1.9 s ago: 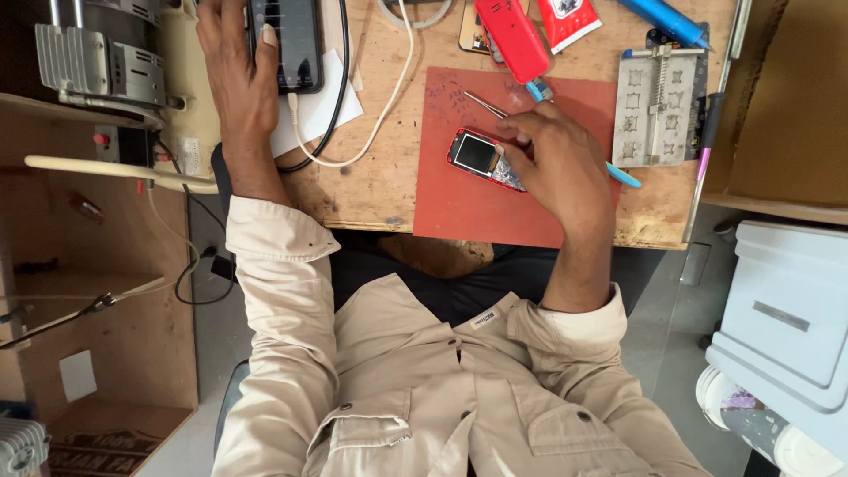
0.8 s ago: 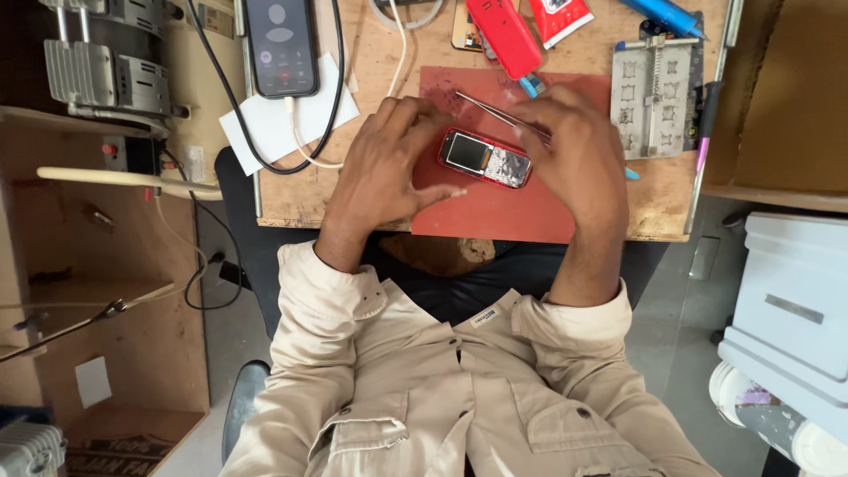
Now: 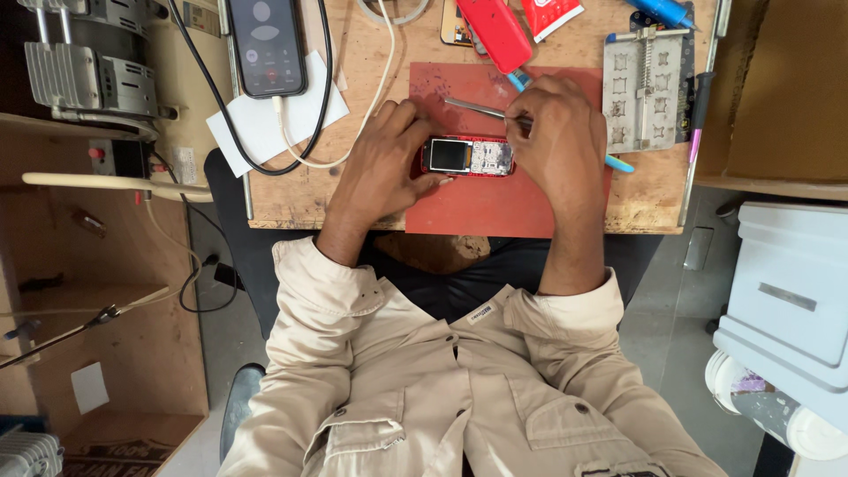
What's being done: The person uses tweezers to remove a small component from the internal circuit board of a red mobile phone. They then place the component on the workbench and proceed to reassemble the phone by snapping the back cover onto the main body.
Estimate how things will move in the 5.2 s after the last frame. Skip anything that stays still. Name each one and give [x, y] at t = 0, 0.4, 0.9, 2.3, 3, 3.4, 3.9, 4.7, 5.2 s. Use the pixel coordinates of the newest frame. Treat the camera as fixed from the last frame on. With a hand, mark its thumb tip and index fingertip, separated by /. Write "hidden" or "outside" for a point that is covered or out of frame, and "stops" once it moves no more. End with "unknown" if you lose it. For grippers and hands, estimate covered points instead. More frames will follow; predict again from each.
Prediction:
red mobile phone: [469, 156] [466, 155] [456, 143] [458, 143] [456, 143] [456, 152] [458, 153] [457, 152] [445, 131]
metal tweezers: [490, 111] [496, 89] [547, 101] [530, 106] [579, 90] [542, 96] [534, 87] [549, 70] [521, 106]
left hand: [441, 184]/[436, 134] [462, 188]/[461, 120] [461, 176]/[455, 114] [466, 172]/[468, 147] [457, 173]/[453, 116] [455, 178]/[450, 137] [454, 185]/[452, 136] [456, 182]/[461, 123] [451, 154]/[440, 104]
right hand: [513, 119]/[513, 116] [512, 110]/[509, 85] [530, 100]/[529, 92] [511, 109]/[512, 100] [538, 82]/[539, 65] [518, 95]/[521, 89] [509, 93]/[513, 93] [529, 76]/[521, 85] [495, 122]/[497, 112]

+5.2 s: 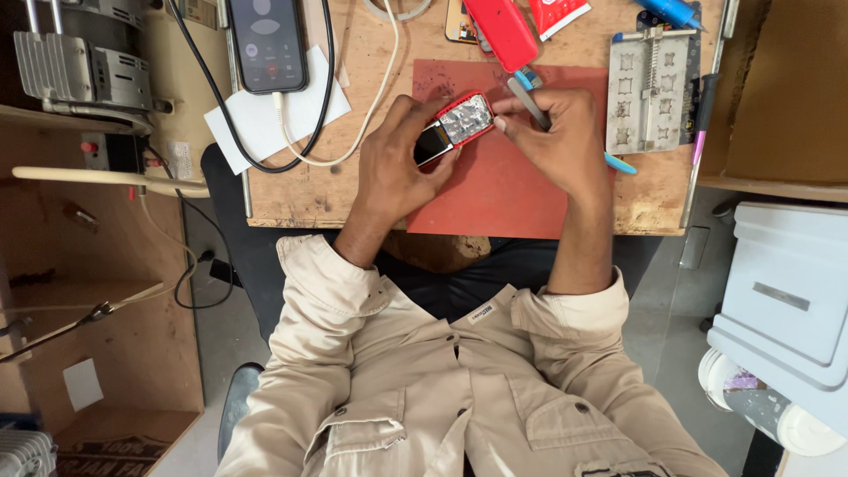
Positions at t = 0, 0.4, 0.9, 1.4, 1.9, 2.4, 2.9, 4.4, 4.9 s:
red mobile phone: [450, 129] [451, 129] [448, 128] [445, 125] [451, 128] [452, 129] [452, 129] [478, 114] [476, 115]
metal tweezers: [529, 103] [536, 98] [533, 101] [530, 101] [536, 95] [537, 95] [538, 90] [547, 81] [545, 82]
left hand: [456, 151]/[446, 100] [457, 152]/[450, 102] [455, 149]/[443, 99] [451, 146]/[435, 96] [457, 146]/[442, 101] [458, 146]/[443, 104] [458, 145]/[443, 104] [284, 93]/[259, 66] [287, 89]/[251, 50]
right hand: [500, 119]/[502, 110] [501, 118]/[504, 113] [500, 116]/[502, 113] [494, 116]/[498, 104] [497, 113]/[498, 103] [500, 116]/[502, 107] [497, 113]/[502, 105] [517, 89]/[516, 71] [516, 89]/[515, 73]

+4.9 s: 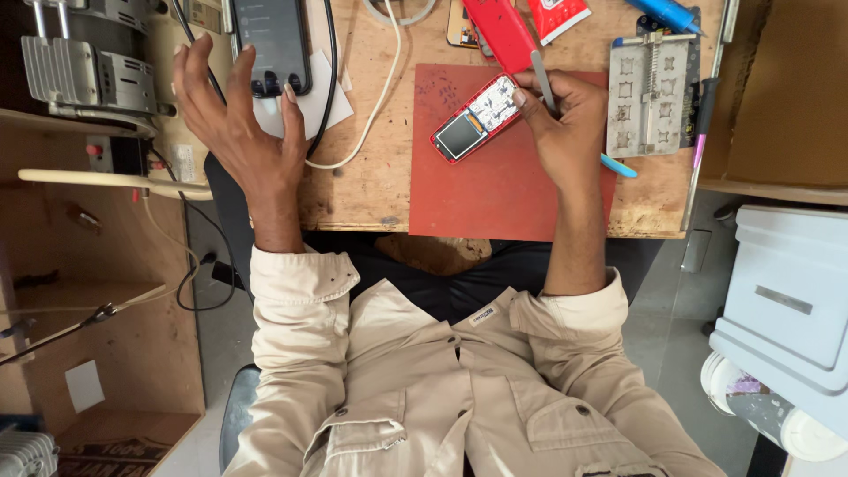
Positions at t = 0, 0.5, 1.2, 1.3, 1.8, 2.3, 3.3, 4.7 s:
red mobile phone: [477, 117] [470, 133] [457, 141] [457, 141] [456, 142] [455, 141] [456, 142] [442, 158]
metal tweezers: [545, 85] [524, 100] [512, 99] [511, 101] [515, 103] [517, 103] [517, 102] [494, 151]
left hand: [289, 91]/[254, 53] [478, 143]/[469, 89] [464, 133]/[458, 101] [464, 133]/[457, 103] [465, 137]/[461, 104] [462, 136]/[456, 101] [463, 138]/[455, 102] [432, 146]/[436, 143]
right hand: [516, 92]/[515, 76] [497, 109]/[494, 93] [484, 108]/[478, 96] [485, 109]/[478, 94] [483, 113]/[480, 99] [485, 113]/[480, 97] [479, 112]/[478, 98] [457, 166]/[461, 138]

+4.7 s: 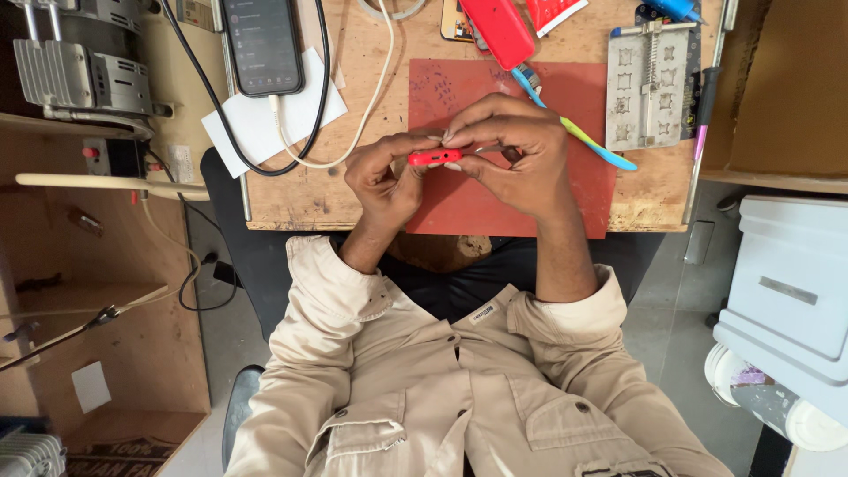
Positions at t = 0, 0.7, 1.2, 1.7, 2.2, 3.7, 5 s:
red mobile phone: [435, 156] [449, 146] [450, 150] [453, 152] [441, 142] [448, 171] [448, 103]
metal tweezers: [488, 148] [496, 120] [487, 115] [485, 118] [491, 113] [488, 189] [538, 95]
left hand: [425, 144]/[429, 141] [441, 136]/[444, 119] [443, 141]/[444, 132] [451, 146]/[448, 134] [434, 132]/[433, 121] [431, 177]/[435, 157] [431, 136]/[418, 91]
right hand: [450, 164]/[452, 136] [458, 126]/[469, 113] [451, 128]/[463, 113] [445, 134]/[460, 121] [456, 129]/[464, 106] [450, 173]/[456, 154] [485, 97]/[498, 45]

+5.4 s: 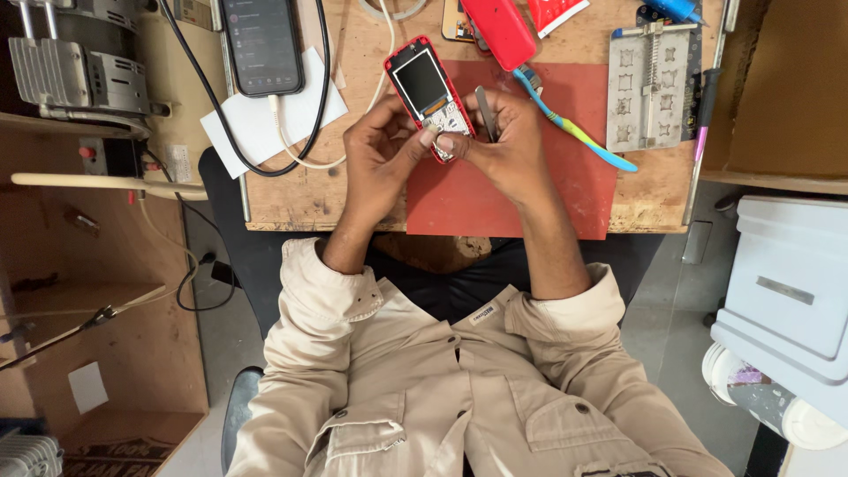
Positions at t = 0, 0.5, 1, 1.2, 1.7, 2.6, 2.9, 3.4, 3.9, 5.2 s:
right hand: [438, 139]/[446, 118] [447, 129]/[437, 119] stops

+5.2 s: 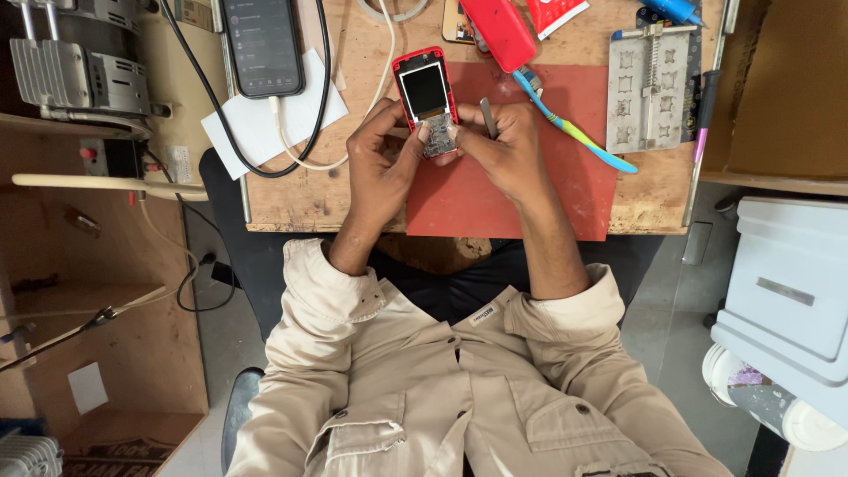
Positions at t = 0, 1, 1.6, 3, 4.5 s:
red mobile phone: [428, 102] [410, 100] [417, 118] [414, 116] [423, 106]
metal tweezers: [490, 121] [500, 123] [521, 111] [536, 121] [536, 121]
blue and green toothbrush: [570, 127] [570, 127] [604, 160] [572, 100] [583, 123]
phone battery: hidden hidden [421, 132] [541, 89] [550, 95]
left hand: [426, 128]/[428, 103] [407, 119]/[407, 85] [398, 122]/[444, 98] [388, 118]/[441, 92] [423, 133]/[424, 109]
right hand: [454, 128]/[438, 116] [475, 125]/[465, 119] [504, 107]/[506, 83] [546, 79]/[552, 70] [440, 131]/[439, 105]

